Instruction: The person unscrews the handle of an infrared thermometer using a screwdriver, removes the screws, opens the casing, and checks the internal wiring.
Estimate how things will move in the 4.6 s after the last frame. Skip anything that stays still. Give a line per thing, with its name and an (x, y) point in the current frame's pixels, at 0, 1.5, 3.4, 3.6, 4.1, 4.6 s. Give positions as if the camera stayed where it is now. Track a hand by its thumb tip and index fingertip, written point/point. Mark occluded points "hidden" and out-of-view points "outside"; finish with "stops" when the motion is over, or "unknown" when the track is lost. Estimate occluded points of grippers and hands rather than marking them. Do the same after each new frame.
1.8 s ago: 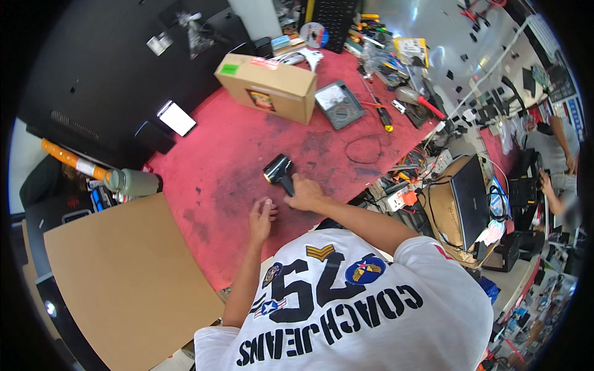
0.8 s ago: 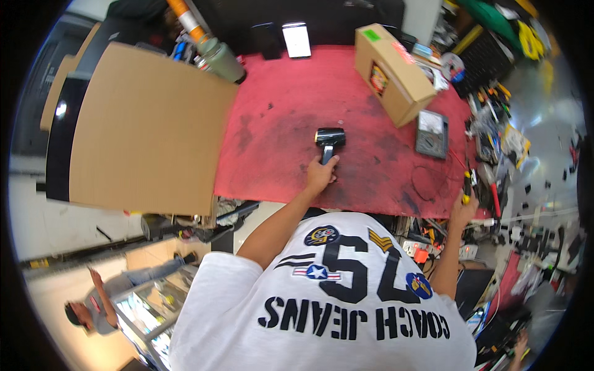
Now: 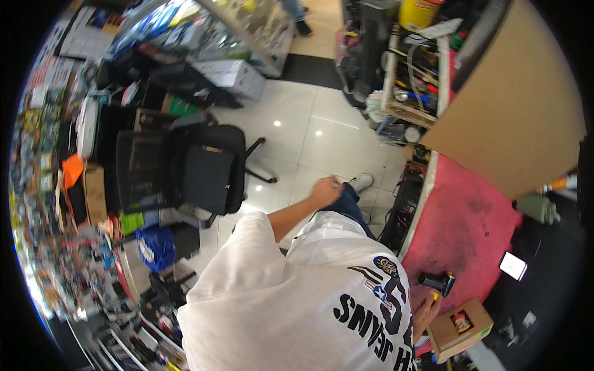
yellow and black screwdriver: (434, 297) (235, 153) (362, 247) hidden hidden hidden
black office chair: (190, 170) (173, 156) (258, 164) (260, 156) (267, 139) (244, 130)
left hand: (341, 186)/(336, 185) (183, 166)/(184, 161) (262, 130)/(265, 117) (246, 135)/(233, 117) (255, 159)/(253, 145) (246, 147)/(242, 146)
right hand: (432, 293)/(430, 291) (248, 160)/(256, 157) (356, 249)/(358, 250) (328, 272)/(326, 275) (288, 282)/(287, 286) (256, 264)/(256, 269)

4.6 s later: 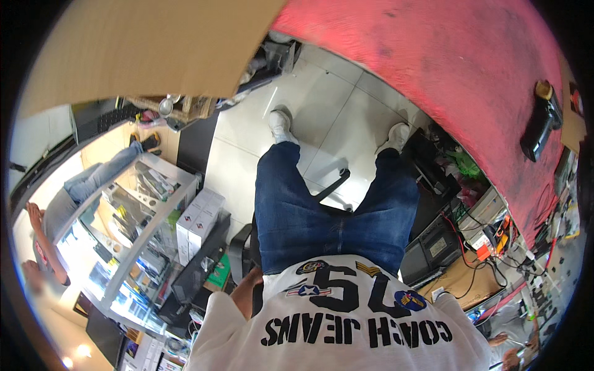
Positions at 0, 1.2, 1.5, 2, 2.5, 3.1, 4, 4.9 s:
yellow and black screwdriver: hidden (432, 238) (476, 237) hidden hidden hidden hidden hidden
black office chair: (247, 250) (249, 204) (249, 204) (249, 204) hidden hidden hidden hidden
left hand: (267, 248)/(266, 249) (313, 190)/(307, 176) (423, 181)/(427, 167) (572, 166)/(566, 154) (562, 137)/(568, 113) (566, 134)/(569, 121) (564, 122)/(556, 117) (567, 141)/(560, 124)
right hand: (393, 274)/(399, 274) (419, 240)/(429, 227) (464, 237)/(481, 212) unknown

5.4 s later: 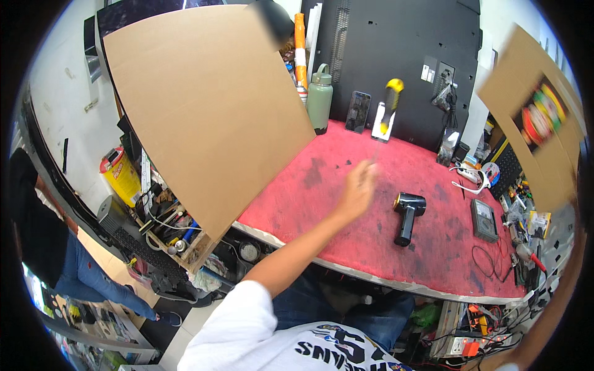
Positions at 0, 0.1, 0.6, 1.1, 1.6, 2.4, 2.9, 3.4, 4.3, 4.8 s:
yellow and black screwdriver: (389, 111) (345, 130) (322, 167) (323, 164) (331, 171) (324, 137) (436, 137) (397, 116) (420, 142) (415, 139)
cardboard box with colorful sticker: (536, 116) (491, 74) (309, 32) (290, 48) (270, 48) (236, 52) stops
left hand: (374, 168)/(375, 177) (325, 182)/(328, 191) (301, 210)/(305, 218) (300, 207)/(302, 211) (302, 214)/(302, 220) (309, 187)/(316, 196) (411, 184)/(405, 186) (384, 159)/(381, 161) (399, 183)/(393, 181) (398, 175)/(398, 177)
right hand: (578, 169)/(578, 160) (542, 107)/(541, 106) (322, 22)/(341, 24) (284, 35)/(310, 30) (277, 32)/(291, 29) (359, 85)/(358, 89) (452, 98)/(436, 104) (400, 90)/(392, 83) (429, 109)/(421, 120) (432, 108)/(416, 112)

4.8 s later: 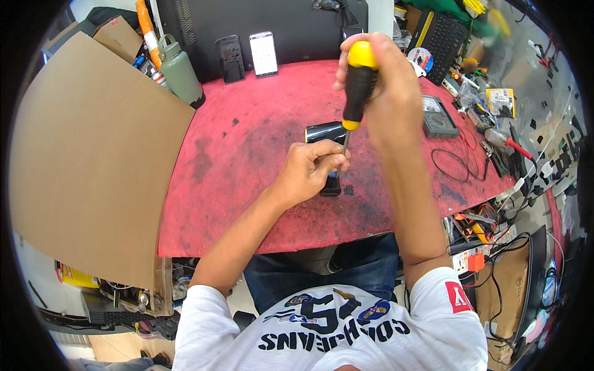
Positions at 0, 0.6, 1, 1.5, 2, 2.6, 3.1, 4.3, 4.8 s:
black handheld infrared thermometer: (325, 134) (325, 134) (325, 134) (339, 140) (328, 148) stops
yellow and black screwdriver: (356, 97) (369, 90) (364, 96) (409, 104) (414, 128) stops
red charging cable: hidden hidden hidden (473, 280) (473, 280) (456, 279) (457, 279) (379, 324) (381, 311)
left hand: (341, 154)/(343, 157) (347, 161)/(348, 156) (343, 166)/(343, 162) (336, 186)/(337, 171) (319, 149)/(317, 140) (386, 265)/(392, 262) (430, 300)/(433, 292) (286, 324)/(270, 324) (374, 215)/(361, 203)
right hand: (381, 33)/(348, 46) (349, 141)/(351, 134) (344, 139)/(346, 138) (418, 130)/(415, 128) (476, 214)/(476, 214) (446, 279)/(448, 281) (455, 279)/(457, 276) (485, 274)/(474, 288) (379, 232)/(365, 224)

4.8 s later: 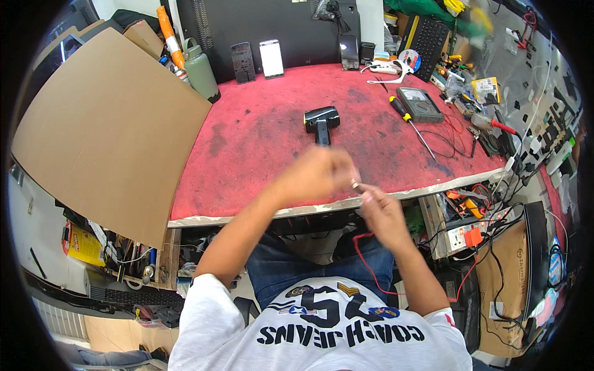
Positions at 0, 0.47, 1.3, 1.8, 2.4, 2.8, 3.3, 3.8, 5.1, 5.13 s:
black handheld infrared thermometer: (321, 125) (311, 121) (273, 93) (267, 88) (268, 99) (273, 101) (286, 104) (275, 101) (269, 92) (270, 92)
red charging cable: (369, 267) (380, 241) (340, 164) (350, 168) (358, 180) (355, 177) (358, 179) (359, 177) (366, 175) (366, 174)
left hand: (356, 176)/(347, 170) (319, 122)/(307, 117) (265, 80)/(279, 85) (257, 70)/(282, 74) (252, 88)/(276, 87) (254, 94)/(272, 91) (270, 94)/(285, 96) (265, 89)/(274, 94) (273, 72)/(287, 82) (272, 72)/(286, 81)
right hand: (365, 194)/(353, 191) (371, 143)/(364, 148) (294, 97)/(292, 102) (299, 97)/(299, 99) (290, 111)/(292, 112) (292, 107)/(298, 97) (288, 109)/(300, 101) (297, 100)/(303, 92) (313, 90)/(314, 83) (311, 93)/(311, 86)

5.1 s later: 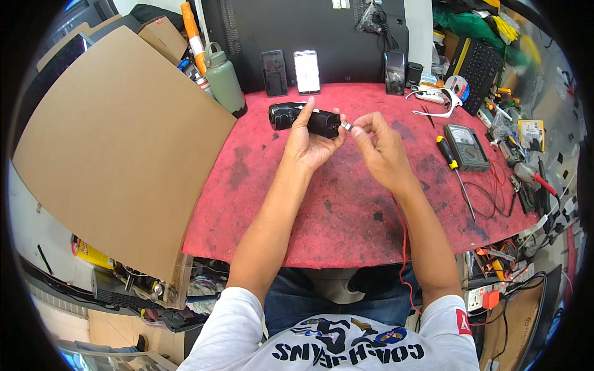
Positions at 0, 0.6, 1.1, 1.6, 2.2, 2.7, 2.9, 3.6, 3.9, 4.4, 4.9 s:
black handheld infrared thermometer: (306, 120) (301, 110) (295, 112) (355, 124) (348, 120) (368, 129) (367, 129) (366, 134) (365, 135) (349, 123) (327, 119)
red charging cable: (405, 250) (405, 261) (403, 279) (388, 242) (380, 248) (383, 253) (382, 253) (385, 254) (385, 255) (384, 250) (369, 241)
left hand: (311, 98)/(327, 109) (318, 102)/(323, 108) (319, 114)/(319, 116) (372, 141)/(367, 128) (359, 128)/(365, 137) (364, 137)/(364, 124) (365, 143)/(367, 130) (363, 146)/(369, 138) (363, 145)/(368, 142) (344, 126)/(362, 127) (317, 117)/(347, 120)
right hand: (356, 134)/(357, 124) (343, 142)/(345, 138) (333, 153)/(335, 150) (372, 123)/(354, 120) (373, 115)/(356, 127) (398, 104)/(369, 104) (396, 106)/(364, 107) (392, 107)/(359, 114) (392, 106)/(359, 114) (383, 110)/(357, 115) (377, 112)/(362, 115)

